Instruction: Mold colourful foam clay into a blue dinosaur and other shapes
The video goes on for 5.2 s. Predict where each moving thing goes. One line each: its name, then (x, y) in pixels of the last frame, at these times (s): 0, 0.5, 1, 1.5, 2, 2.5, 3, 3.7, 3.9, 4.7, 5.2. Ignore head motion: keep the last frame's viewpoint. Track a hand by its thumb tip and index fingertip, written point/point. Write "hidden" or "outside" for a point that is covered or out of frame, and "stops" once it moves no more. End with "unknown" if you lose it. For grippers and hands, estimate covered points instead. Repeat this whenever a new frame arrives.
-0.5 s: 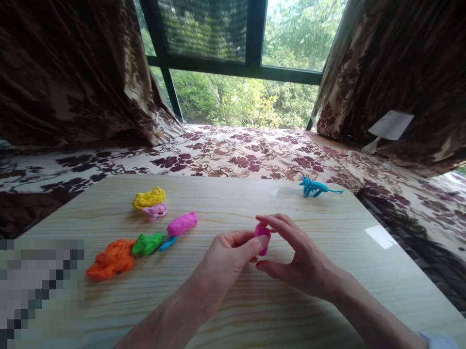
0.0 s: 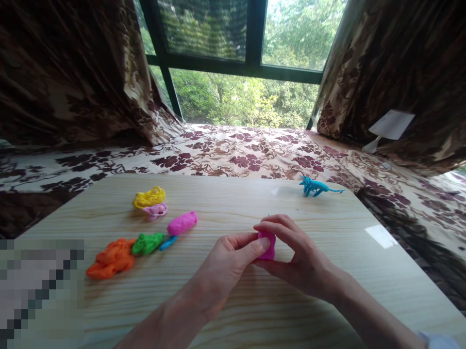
flat square of magenta clay: (267, 245) (268, 248) (271, 250) (273, 253) (265, 241) (266, 243) (269, 245) (267, 238) (265, 233) (267, 240) (262, 235)
left hand: (268, 240)/(275, 252) (269, 241)/(277, 252) (272, 243)/(282, 246) (272, 248)/(281, 253) (264, 236)/(270, 235) (266, 241)/(272, 249) (267, 244)/(277, 243) (262, 231)/(277, 232) (262, 233)/(271, 229) (265, 234)/(273, 231) (259, 230)/(265, 224)
right hand: (263, 265)/(257, 229) (262, 262)/(253, 232) (263, 264)/(253, 236) (261, 268)/(252, 242) (268, 258)/(258, 225) (265, 261)/(256, 229) (264, 256)/(255, 234) (267, 259)/(262, 218) (274, 240)/(268, 223) (273, 236)/(269, 241) (272, 232)/(263, 231)

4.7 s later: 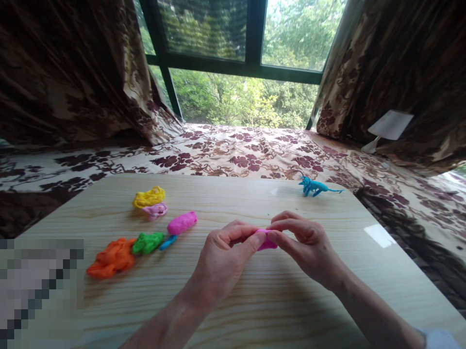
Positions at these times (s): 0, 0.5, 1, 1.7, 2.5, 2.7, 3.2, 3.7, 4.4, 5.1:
flat square of magenta clay: (267, 239) (262, 234) (266, 236) (262, 231) (263, 234) (265, 231) (263, 236) (265, 230) (264, 230) (265, 237)
left hand: (265, 233)/(273, 230) (259, 229)/(264, 223) (265, 235)/(267, 230) (262, 234)/(265, 229) (260, 230)/(263, 223) (264, 234)/(264, 225) (262, 234)/(268, 240) (261, 235)/(267, 224) (261, 233)/(264, 229) (264, 235)/(271, 229)
right hand: (272, 236)/(268, 240) (271, 232)/(263, 231) (270, 232)/(265, 233) (269, 234)/(265, 232) (271, 233)/(266, 238) (270, 235)/(266, 232) (268, 239)/(263, 234) (271, 234)/(268, 228) (275, 226)/(267, 220) (272, 240)/(260, 226)

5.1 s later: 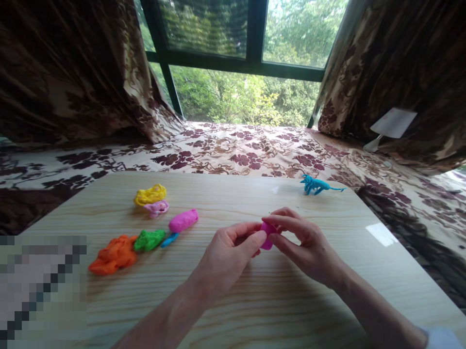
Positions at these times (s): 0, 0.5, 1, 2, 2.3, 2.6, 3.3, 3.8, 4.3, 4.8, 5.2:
flat square of magenta clay: (267, 235) (263, 245) (265, 234) (264, 243) (263, 243) (265, 244) (261, 235) (266, 234) (268, 240) (273, 242) (276, 246)
left hand: (266, 232)/(273, 226) (264, 228)/(279, 236) (268, 236)/(276, 233) (267, 242)/(270, 248) (266, 242)/(270, 248) (269, 243)/(270, 252) (264, 235)/(265, 233) (263, 230)/(266, 231) (265, 237)/(273, 234) (269, 239)/(281, 239) (273, 241)/(283, 237)
right hand: (273, 238)/(262, 223) (271, 247)/(260, 228) (274, 240)/(261, 225) (287, 245)/(256, 244) (288, 241)/(259, 242) (291, 242)/(265, 247) (283, 225)/(270, 215) (269, 248)/(264, 220) (269, 254)/(259, 225) (266, 254)/(259, 230) (266, 255)/(258, 230)

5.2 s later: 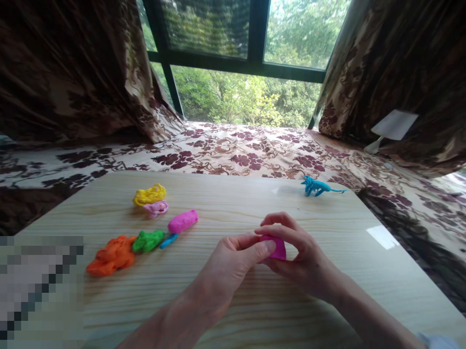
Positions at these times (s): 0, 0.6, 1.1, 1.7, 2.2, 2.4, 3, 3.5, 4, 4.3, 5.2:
flat square of magenta clay: (277, 248) (264, 231) (268, 237) (269, 236) (273, 238) (273, 238) (268, 240) stops
rounded lump of magenta clay: (183, 221) (183, 221) (183, 221) (183, 221) (183, 221) (183, 221) (214, 223) (247, 225) (246, 227) (265, 240) (274, 230)
small piece of blue clay: (168, 240) (168, 240) (168, 240) (168, 240) (168, 240) (168, 240) (220, 254) (260, 264) (170, 218) stops
left hand: (273, 244)/(283, 239) (264, 233)/(270, 228) (259, 232)/(260, 226) (264, 240)/(273, 232) (264, 242)/(272, 231) (263, 241)/(271, 232) (191, 208)/(191, 207) (251, 231)/(250, 217) (254, 229)/(253, 224) (266, 244)/(257, 239) (202, 208)/(200, 210)
right hand: (266, 258)/(258, 232) (273, 240)/(270, 217) (273, 233)/(271, 235) (274, 237)/(270, 238) (286, 233)/(270, 231) (286, 235)/(271, 237) (282, 230)/(276, 229) (277, 244)/(268, 219) (276, 239)/(267, 230) (274, 248)/(265, 227) (275, 239)/(271, 220)

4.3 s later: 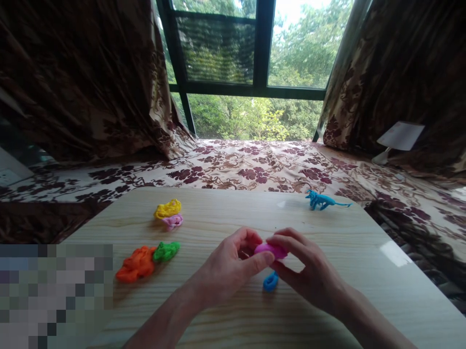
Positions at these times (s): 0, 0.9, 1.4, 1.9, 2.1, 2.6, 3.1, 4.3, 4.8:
rounded lump of magenta clay: (270, 251) (279, 243) (264, 256) (267, 260) (270, 258) (273, 269) (217, 220) (185, 245) (185, 245)
left hand: (271, 255)/(263, 251) (214, 222)/(212, 224) (267, 251)/(268, 250) (271, 254)/(277, 256) (271, 252)/(279, 253) (268, 268)/(279, 269) (228, 220)/(228, 219) (260, 199)/(273, 201) (262, 200)/(278, 197)
right hand: (279, 260)/(270, 239) (280, 251)/(276, 234) (273, 268)/(265, 252) (272, 266)/(269, 261) (272, 262)/(272, 259) (281, 271)/(279, 265) (304, 219)/(293, 217) (293, 218)/(282, 213) (260, 249)/(265, 213)

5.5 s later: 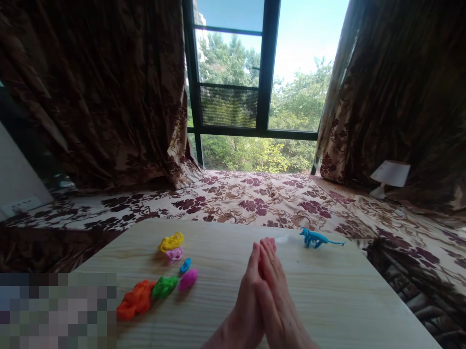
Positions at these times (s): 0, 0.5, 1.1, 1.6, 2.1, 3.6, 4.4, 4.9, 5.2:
short roll of magenta clay: hidden (273, 286) (271, 268) (275, 280) (275, 283) (300, 307) hidden hidden hidden
left hand: (260, 249)/(274, 240) (263, 253)/(285, 247) (267, 261)/(272, 260) (266, 303)/(267, 278) (269, 299)/(265, 292) (266, 297)/(271, 289) (265, 300)/(271, 290) (264, 299)/(270, 291) (265, 303)/(269, 289)
right hand: (264, 279)/(265, 245) (273, 266)/(273, 240) (280, 262)/(274, 253) (280, 280)/(277, 269) (278, 282)/(276, 274) (302, 312)/(295, 303) (295, 340)/(287, 297) (294, 321)/(288, 287) (295, 312)/(288, 283)

